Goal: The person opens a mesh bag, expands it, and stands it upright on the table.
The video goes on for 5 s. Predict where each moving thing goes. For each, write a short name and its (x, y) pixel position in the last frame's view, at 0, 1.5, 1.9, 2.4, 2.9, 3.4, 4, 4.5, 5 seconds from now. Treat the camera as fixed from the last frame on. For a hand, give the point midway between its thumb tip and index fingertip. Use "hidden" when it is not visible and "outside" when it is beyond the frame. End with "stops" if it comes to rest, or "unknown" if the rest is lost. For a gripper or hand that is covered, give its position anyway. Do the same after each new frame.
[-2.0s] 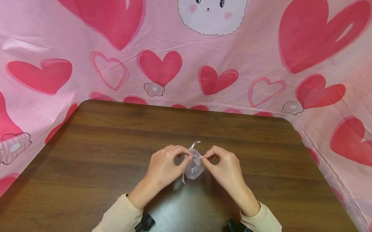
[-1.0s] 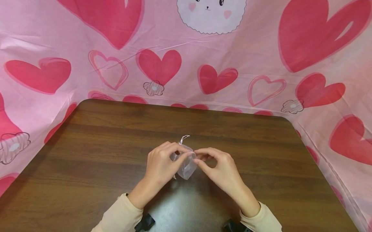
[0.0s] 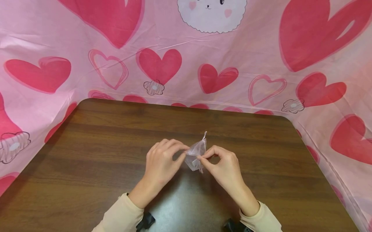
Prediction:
sheer white mesh drawstring bag: (196, 157) (196, 155) (193, 158) (190, 157) (189, 153) (190, 153) (190, 150) (194, 160) (190, 160)
left hand: (187, 151) (196, 156) (186, 153) (179, 150) (179, 149) (181, 152) (180, 150) (189, 159) (181, 152)

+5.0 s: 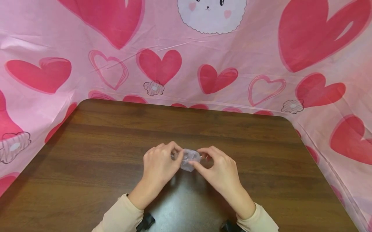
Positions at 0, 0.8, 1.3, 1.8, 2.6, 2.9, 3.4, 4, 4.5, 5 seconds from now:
sheer white mesh drawstring bag: (190, 160) (192, 159) (191, 155) (189, 155) (196, 160) (196, 159) (200, 152) (193, 155) stops
left hand: (181, 152) (182, 152) (181, 150) (179, 148) (187, 152) (188, 154) (188, 156) (183, 142) (184, 150) (185, 152)
right hand: (195, 159) (197, 155) (201, 155) (204, 149) (205, 151) (206, 150) (212, 145) (204, 147) (203, 151) (202, 153)

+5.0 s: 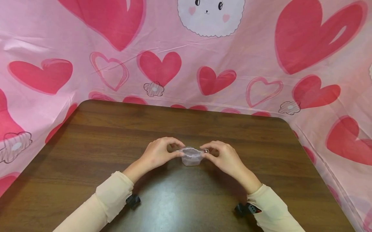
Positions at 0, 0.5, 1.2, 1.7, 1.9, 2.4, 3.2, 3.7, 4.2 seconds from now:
left hand: (184, 152) (185, 155) (189, 149) (189, 151) (187, 152) (189, 152) (187, 144) (186, 151) (182, 150)
right hand: (201, 153) (197, 155) (194, 152) (195, 153) (198, 153) (198, 154) (199, 146) (195, 147) (199, 148)

